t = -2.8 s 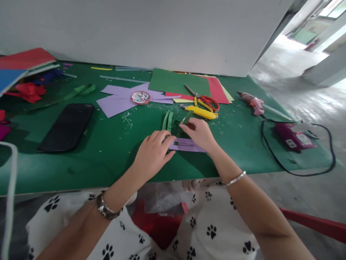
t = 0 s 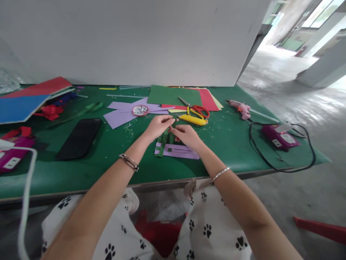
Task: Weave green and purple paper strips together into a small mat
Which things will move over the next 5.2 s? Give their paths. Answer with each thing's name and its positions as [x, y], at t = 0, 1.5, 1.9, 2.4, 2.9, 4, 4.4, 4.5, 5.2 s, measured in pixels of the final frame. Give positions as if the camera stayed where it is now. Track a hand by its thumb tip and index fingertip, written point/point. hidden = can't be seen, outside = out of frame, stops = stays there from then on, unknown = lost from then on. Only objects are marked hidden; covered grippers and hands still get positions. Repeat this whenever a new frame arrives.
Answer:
purple paper mat with woven green strips: [177, 151] [176, 155] [177, 154] [177, 155] [175, 146] [171, 147] stops
green paper strip: [172, 134] [171, 138] [171, 138] [172, 135] [172, 135] [166, 130] stops
left hand: [175, 120]/[178, 122] [169, 184]/[167, 161] [169, 187]/[167, 162] [167, 162]/[167, 142] [169, 152]/[165, 136] [157, 154]/[159, 141] [158, 154]/[160, 139] [159, 157]/[161, 141] [160, 172]/[162, 152]
right hand: [169, 131]/[175, 137] [170, 133]/[171, 140] [170, 133]/[174, 139] [177, 130]/[176, 120] [177, 155]/[169, 139] [171, 151]/[165, 145] [169, 151]/[163, 145] stops

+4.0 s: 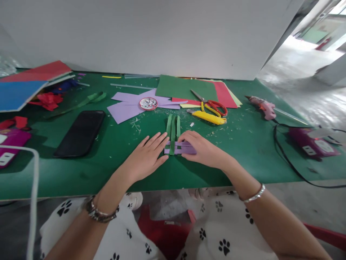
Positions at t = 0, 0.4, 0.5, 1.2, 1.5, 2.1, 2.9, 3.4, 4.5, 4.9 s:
left hand: [168, 156]/[169, 140] [169, 156]/[171, 139] [171, 160]/[172, 141] [173, 179]/[173, 154] [169, 166]/[170, 148] [164, 154]/[167, 149] [165, 156]/[165, 151] [165, 155]/[165, 150] [162, 148]/[163, 148] [162, 147]/[167, 138]
right hand: [184, 153]/[178, 147] [181, 153]/[175, 146] [181, 153]/[174, 147] [179, 154]/[174, 147] [176, 156]/[173, 147] [176, 155]/[173, 147] [175, 154]/[173, 149] [176, 151]/[173, 147] [174, 153]/[169, 146] [171, 151]/[170, 143]

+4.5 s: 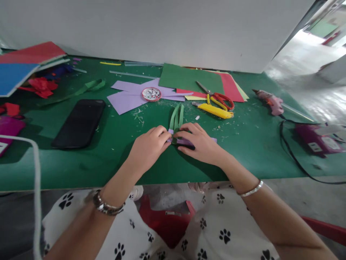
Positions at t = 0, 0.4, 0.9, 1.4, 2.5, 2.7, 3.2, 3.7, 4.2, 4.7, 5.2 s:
left hand: [167, 141]/[168, 141] [167, 140]/[172, 131] [167, 140]/[172, 132] [167, 140]/[171, 131] [167, 140]/[171, 133] [167, 140]/[168, 140] [159, 144]/[168, 146] [164, 144]/[167, 144] [164, 143]/[166, 145] [164, 144]/[167, 139] [169, 151]/[175, 142]
right hand: [179, 146]/[174, 139] [177, 144]/[175, 137] [175, 141]/[176, 136] [175, 140]/[176, 135] [176, 142]/[173, 137] [177, 141]/[173, 136] [177, 141]/[173, 137] [177, 142]/[173, 137] [177, 143]/[173, 137] [177, 143]/[172, 136] [181, 146]/[175, 136]

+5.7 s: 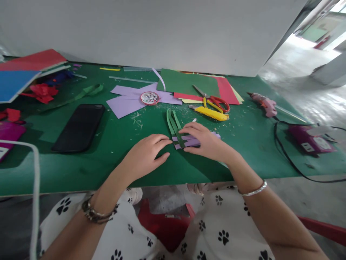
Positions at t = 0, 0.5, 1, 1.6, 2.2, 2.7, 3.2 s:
left hand: [168, 153]/[173, 143] [172, 154]/[173, 146] [174, 159]/[176, 143] unknown

